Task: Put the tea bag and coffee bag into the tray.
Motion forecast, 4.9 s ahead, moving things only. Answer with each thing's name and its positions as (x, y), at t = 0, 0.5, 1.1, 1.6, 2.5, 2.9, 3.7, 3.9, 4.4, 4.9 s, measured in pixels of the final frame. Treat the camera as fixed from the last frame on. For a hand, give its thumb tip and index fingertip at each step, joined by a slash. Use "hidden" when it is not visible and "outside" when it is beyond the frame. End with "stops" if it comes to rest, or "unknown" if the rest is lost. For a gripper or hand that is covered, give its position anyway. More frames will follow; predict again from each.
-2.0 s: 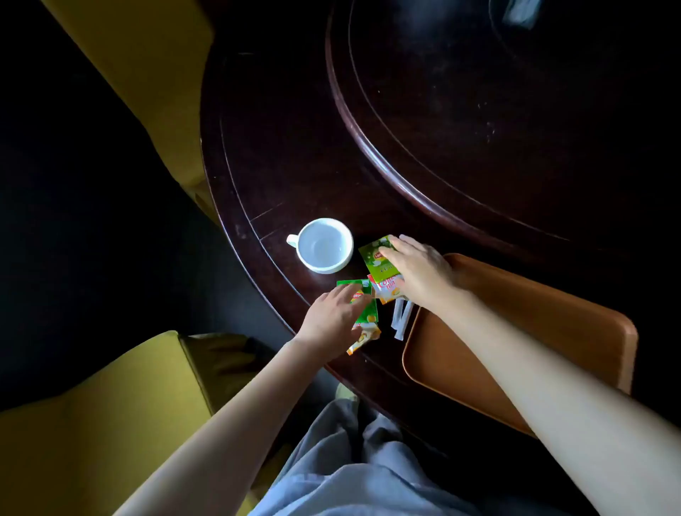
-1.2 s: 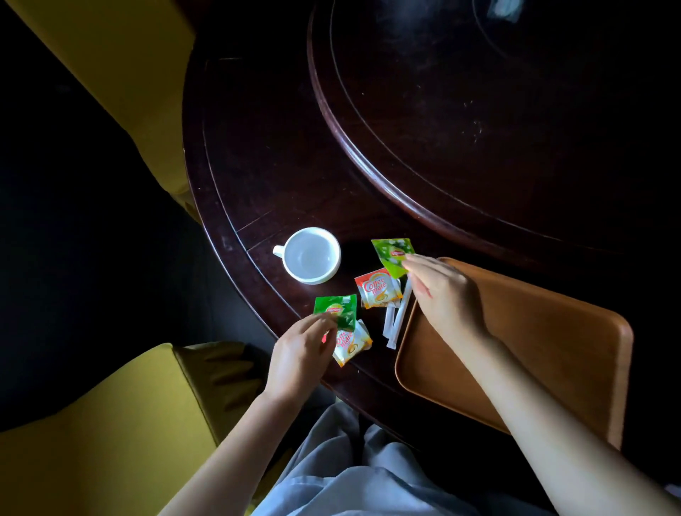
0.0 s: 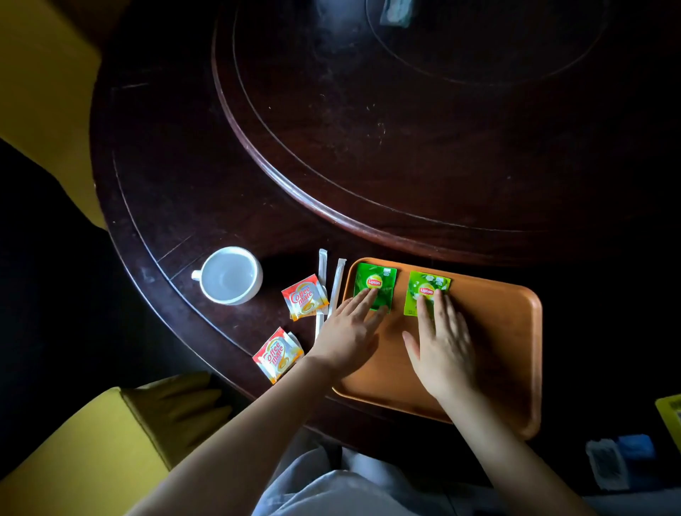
red Coffee-mate packet: (277, 354) (277, 354) (277, 352) (281, 335) (363, 342) stops
red Coffee-mate packet: (304, 297) (304, 297) (302, 298) (320, 290) (410, 348) (423, 345) stops
brown and white sugar packet: hidden hidden hidden (280, 362) (280, 362) (280, 362) (283, 357) (284, 356) (280, 355) (361, 367)
brown and white sugar packet: hidden hidden hidden (307, 303) (307, 303) (307, 303) (307, 303) (304, 303) (302, 298) (404, 369)
left hand: (375, 330)/(385, 301) (363, 338)/(366, 306) (279, 388)/(279, 361) (273, 350)/(278, 336) (370, 384)/(377, 343) (371, 380)/(378, 339) (285, 386)/(280, 354) (278, 384)/(281, 360) (272, 367)/(276, 357) (349, 380)/(355, 368)
right hand: (405, 332)/(423, 296) (403, 327)/(411, 293) (327, 319)/(315, 313) (344, 296)/(333, 288) (396, 395)/(401, 356) (404, 386)/(413, 350) (335, 330)/(324, 304) (317, 315)/(309, 303) (319, 310)/(314, 309) (416, 383)/(410, 371)

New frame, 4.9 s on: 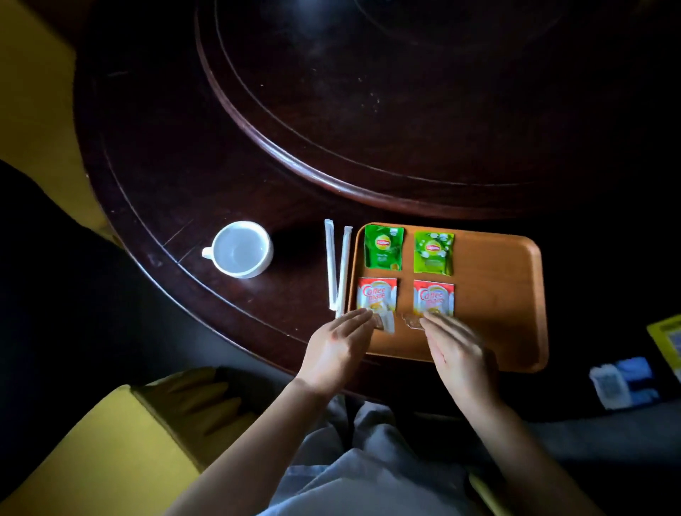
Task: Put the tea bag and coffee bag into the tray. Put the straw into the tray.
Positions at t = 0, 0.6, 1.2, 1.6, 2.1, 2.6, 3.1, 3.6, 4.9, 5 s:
brown and white sugar packet: (380, 321) (378, 334) (377, 334) stops
brown and white sugar packet: (419, 321) (435, 339) (433, 338) (435, 346) stops
paper-wrapped straw: (331, 264) (331, 264) (331, 264) (331, 264) (329, 262) (329, 259) (333, 256) (405, 273) (494, 306) (494, 306)
paper-wrapped straw: (344, 271) (344, 271) (344, 271) (344, 271) (340, 268) (337, 259) (391, 261) (480, 299) (514, 304) (514, 304)
left hand: (369, 335)/(374, 323) (380, 373)/(389, 340) (373, 381)/(386, 346) (339, 329)/(340, 304) (332, 267)/(321, 262) (324, 258)/(321, 261) (326, 262)/(323, 259) (402, 273)/(403, 278) (491, 294)/(481, 289) (491, 307)/(492, 276)
right hand: (432, 332)/(425, 322) (425, 370)/(427, 340) (418, 382)/(420, 352) (385, 324)/(386, 299) (338, 284)/(350, 279) (347, 273)/(351, 275) (386, 272)/(387, 275) (485, 311)/(475, 312) (521, 316)/(532, 315) (531, 320)/(536, 300)

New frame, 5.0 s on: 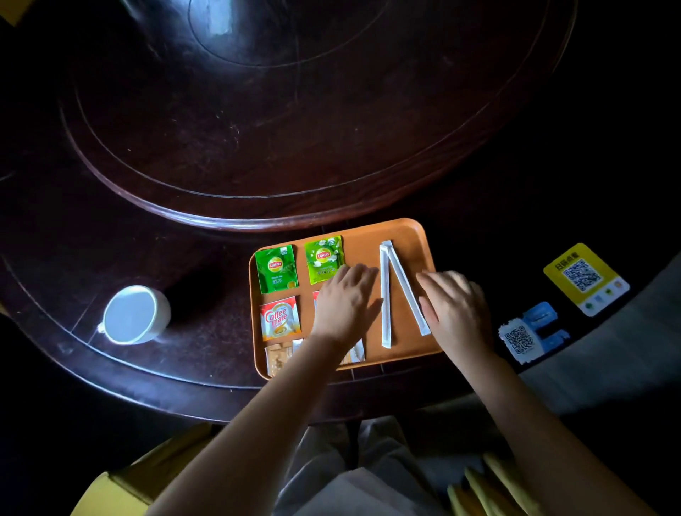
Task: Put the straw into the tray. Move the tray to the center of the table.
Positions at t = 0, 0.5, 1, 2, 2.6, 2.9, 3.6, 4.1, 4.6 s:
paper-wrapped straw: (385, 296) (383, 297) (375, 295) (376, 291) (319, 132) stops
paper-wrapped straw: (406, 287) (403, 291) (403, 292) (406, 286) (349, 126) stops
brown rectangular tray: (347, 300) (347, 300) (347, 300) (347, 300) (347, 300) (348, 299) (323, 296) (293, 173) (289, 133)
left hand: (381, 298)/(375, 267) (389, 325)/(383, 279) (383, 323)/(374, 275) (380, 323)/(372, 274) (256, 333)/(240, 320) (254, 328)/(261, 320) (210, 332)/(217, 312) (187, 207)/(194, 191) (202, 165)/(209, 155)
right hand: (427, 297)/(424, 278) (413, 314)/(402, 288) (408, 326)/(403, 292) (408, 323)/(402, 284) (436, 294)/(448, 269) (440, 298)/(440, 288) (431, 305)/(430, 280) (397, 177)/(396, 156) (379, 136)/(368, 129)

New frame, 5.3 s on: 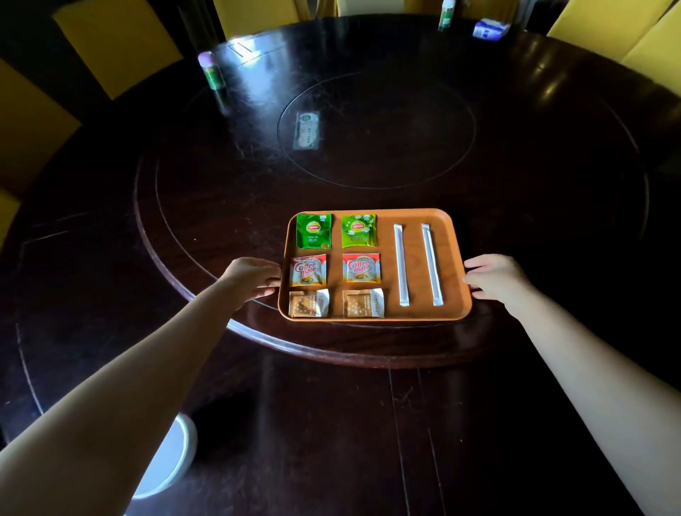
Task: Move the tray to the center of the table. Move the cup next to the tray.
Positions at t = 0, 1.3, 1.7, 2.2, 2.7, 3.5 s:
white cup: (162, 455) (164, 446) (168, 447) (200, 298) (252, 251) (251, 250)
left hand: (279, 273)/(282, 271) (111, 464)/(129, 448) (123, 470)/(131, 478) (163, 299)/(164, 311) (221, 245)/(224, 254) (223, 248)/(227, 253)
right hand: (464, 281)/(463, 266) (317, 449)/(316, 402) stops

